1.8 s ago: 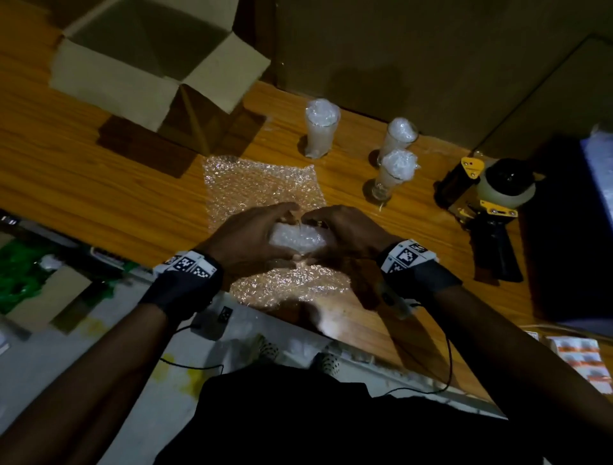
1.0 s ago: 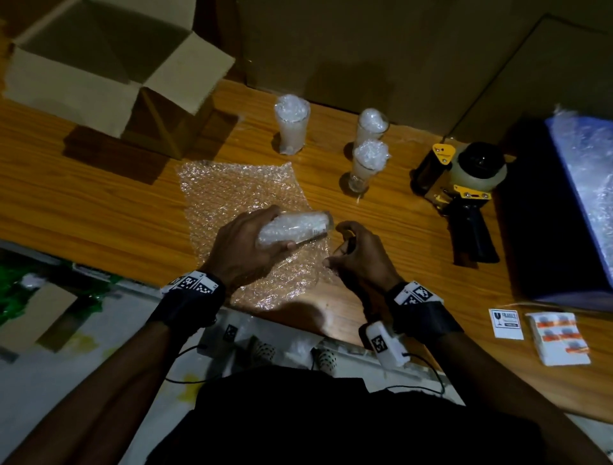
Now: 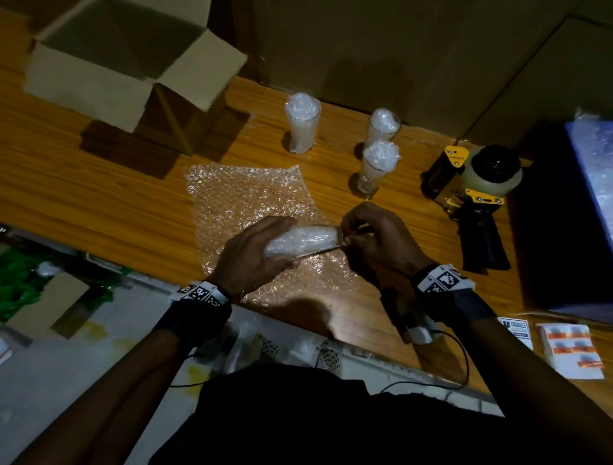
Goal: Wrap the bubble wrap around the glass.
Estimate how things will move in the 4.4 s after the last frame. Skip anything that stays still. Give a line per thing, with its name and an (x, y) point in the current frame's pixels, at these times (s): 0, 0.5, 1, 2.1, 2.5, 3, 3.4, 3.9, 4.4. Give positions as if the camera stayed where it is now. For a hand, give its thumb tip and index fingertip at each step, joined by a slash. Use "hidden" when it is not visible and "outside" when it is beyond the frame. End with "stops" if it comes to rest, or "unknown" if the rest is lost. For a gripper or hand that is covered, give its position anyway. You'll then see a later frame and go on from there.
drinking glass stuffed with bubble wrap: (301, 241) (300, 239) (309, 238) (304, 224) (303, 217) (311, 217) (313, 216) (312, 219) (309, 206)
bubble wrap sheet: (259, 209) (256, 205) (254, 207) (253, 193) (260, 184) (257, 194) (259, 185) (299, 206) (301, 200)
left hand: (301, 262)/(295, 219) (306, 270)/(291, 208) (326, 287)/(307, 217) (305, 231)/(300, 204) (303, 214)/(293, 198) (302, 254)/(304, 202) (298, 234)/(304, 193) (305, 238)/(306, 196) (308, 219)/(307, 186)
right hand: (347, 242)/(342, 226) (343, 269)/(342, 269) (324, 238)/(322, 237) (322, 209)/(324, 209) (323, 237)/(316, 201) (325, 237)/(323, 213) (329, 242)/(329, 203) (328, 238)/(328, 216) (324, 228)/(327, 201)

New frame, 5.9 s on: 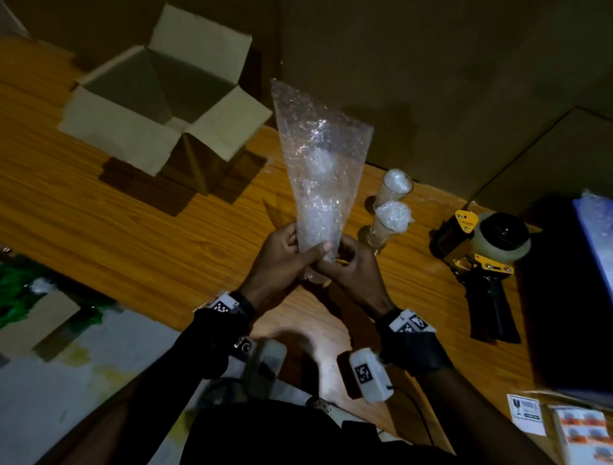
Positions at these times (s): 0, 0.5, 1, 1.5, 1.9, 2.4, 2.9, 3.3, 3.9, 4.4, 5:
drinking glass stuffed with bubble wrap: (319, 237) (319, 264) (312, 272) (305, 270) (305, 267) (296, 267) (288, 275) (293, 277) (294, 265) (298, 269) (316, 274)
bubble wrap sheet: (320, 187) (337, 221) (320, 246) (312, 261) (308, 261) (297, 262) (291, 269) (293, 273) (297, 261) (302, 264) (320, 271)
left hand: (327, 246)/(318, 226) (335, 271)/(321, 235) (330, 277)/(317, 238) (327, 273)/(318, 234) (325, 278)/(314, 235) (321, 281)/(309, 240) (319, 279)/(313, 238) (317, 280)/(312, 239) (318, 279)/(313, 238) (323, 277)/(318, 234) (325, 289)/(327, 252)
right hand: (317, 256)/(322, 237) (338, 265)/(342, 246) (320, 243)/(342, 209) (342, 238)/(351, 256) (327, 248)/(331, 232) (313, 257)/(317, 240) (311, 258)/(318, 237) (316, 251)/(315, 246) (315, 255)/(325, 238) (330, 243)/(329, 243) (342, 261)/(339, 277)

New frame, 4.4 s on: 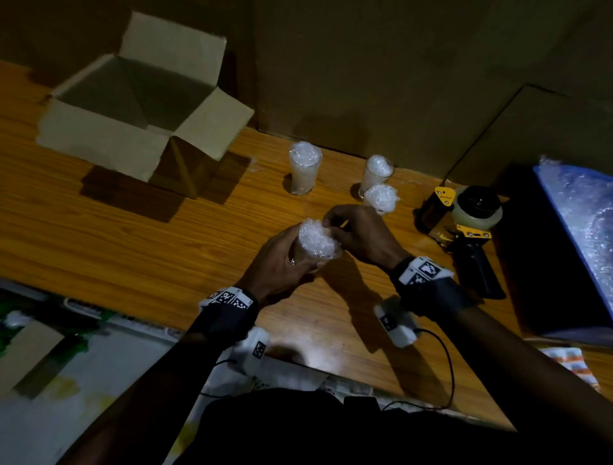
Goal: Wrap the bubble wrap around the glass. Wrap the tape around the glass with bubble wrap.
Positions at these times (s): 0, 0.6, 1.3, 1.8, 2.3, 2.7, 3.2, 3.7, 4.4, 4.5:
drinking glass stuffed with bubble wrap: (313, 244) (326, 250) (359, 253) (365, 259) (411, 259) stops
bubble wrap sheet: (315, 241) (329, 248) (365, 251) (372, 257) (423, 258) stops
yellow and black tape dispenser: (465, 228) (465, 228) (468, 225) (472, 224) (500, 227) (516, 206) (511, 201) (509, 198) (535, 205) (539, 207)
left hand: (325, 260)/(313, 222) (327, 273)/(323, 239) (335, 273)/(329, 228) (336, 280)/(324, 225) (364, 230)/(354, 192) (466, 203)/(477, 168) (455, 212)/(452, 171) (431, 219)/(434, 204) (443, 240)/(446, 249) (453, 235)/(452, 248)
right hand: (326, 228)/(326, 229) (340, 245)/(337, 260) (476, 243)/(488, 244) (461, 249)/(457, 262) (481, 264)/(478, 270) (492, 266)/(491, 272) (489, 265)/(487, 270) (485, 266)/(489, 272) (494, 269)/(501, 268) (496, 269)/(501, 268)

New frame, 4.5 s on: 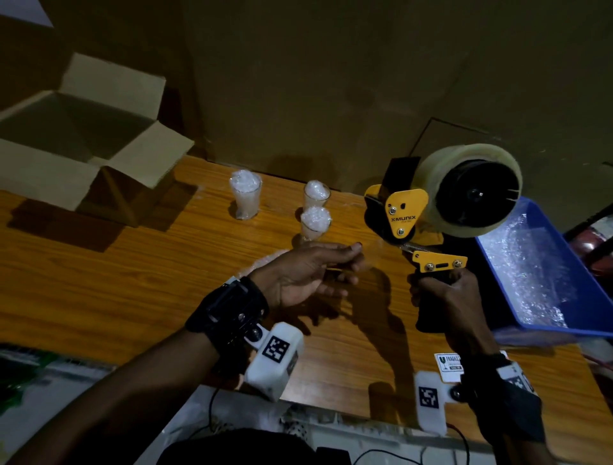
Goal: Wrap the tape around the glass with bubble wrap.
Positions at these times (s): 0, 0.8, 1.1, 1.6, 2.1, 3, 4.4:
yellow and black tape dispenser: (438, 221) (451, 233) (453, 244) (452, 259) (394, 277) (406, 290) (393, 257)
strip of clear tape: (375, 245) (373, 243) (338, 246) (320, 239) (319, 241) (242, 206) (215, 186)
left hand: (361, 248)/(361, 261) (356, 236)/(351, 240) (316, 219)/(312, 221) (289, 215)/(278, 216) (316, 222)/(307, 221) (254, 190)/(239, 197) (234, 172)/(223, 166)
right hand: (411, 279)/(418, 278) (423, 288)/(430, 269) (442, 296)/(448, 284) (452, 297)/(455, 287) (433, 316)/(443, 292) (425, 327)/(438, 329) (426, 299)/(440, 298)

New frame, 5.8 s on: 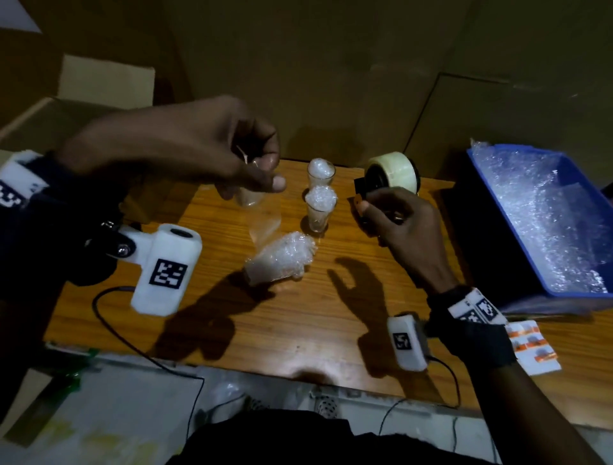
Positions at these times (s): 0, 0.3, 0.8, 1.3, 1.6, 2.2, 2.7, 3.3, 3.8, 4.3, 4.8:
drinking glass stuffed with bubble wrap: (280, 260) (280, 260) (280, 260) (285, 274) (286, 288) (249, 292) (228, 215) (251, 216) (275, 223) (277, 231) (269, 234)
bubble wrap sheet: (284, 257) (284, 257) (284, 257) (291, 273) (291, 287) (258, 289) (232, 207) (255, 210) (278, 219) (282, 227) (271, 231)
strip of clear tape: (262, 213) (253, 224) (278, 246) (274, 232) (278, 218) (293, 230) (294, 228) (292, 236) (288, 223) (287, 215) (280, 224)
left hand: (283, 186)/(269, 180) (254, 213)/(262, 198) (224, 208)/(233, 173) (270, 298)/(278, 272) (267, 305)/(277, 271) (218, 309)/(222, 260) (227, 261)/(221, 224) (254, 243)/(247, 227) (262, 259)/(253, 230) (273, 261)/(262, 235) (270, 262)/(266, 238)
right hand: (365, 203)/(367, 199) (265, 214)/(261, 196) (292, 227)/(295, 222) (305, 210)/(307, 196) (297, 169)/(304, 159) (330, 202)/(321, 199) (326, 237)/(329, 238) (313, 243)/(319, 251) (294, 211)/(300, 226) (308, 190)/(304, 182) (309, 260)/(284, 220)

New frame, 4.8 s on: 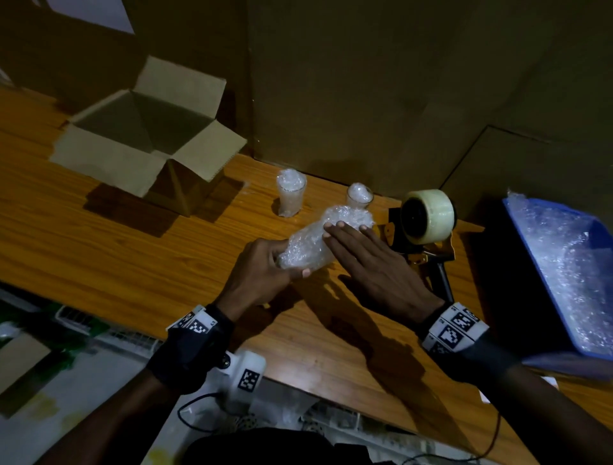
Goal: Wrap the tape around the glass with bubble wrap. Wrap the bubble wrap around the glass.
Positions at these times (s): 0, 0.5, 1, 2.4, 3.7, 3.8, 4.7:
drinking glass stuffed with bubble wrap: (312, 245) (322, 260) (327, 270) (264, 211) (258, 202) stops
bubble wrap sheet: (314, 243) (325, 259) (330, 269) (263, 209) (259, 197) stops
left hand: (309, 271)/(307, 249) (324, 280)/(322, 252) (325, 290)/(327, 267) (261, 234)/(258, 204) (303, 229)/(306, 214) (329, 237)/(330, 214) (349, 228)/(345, 194)
right hand: (344, 277)/(329, 234) (333, 277)/(327, 228) (344, 286)/(331, 249) (262, 210)/(265, 189) (382, 218)/(387, 209) (373, 227)/(383, 209) (432, 214)/(433, 210)

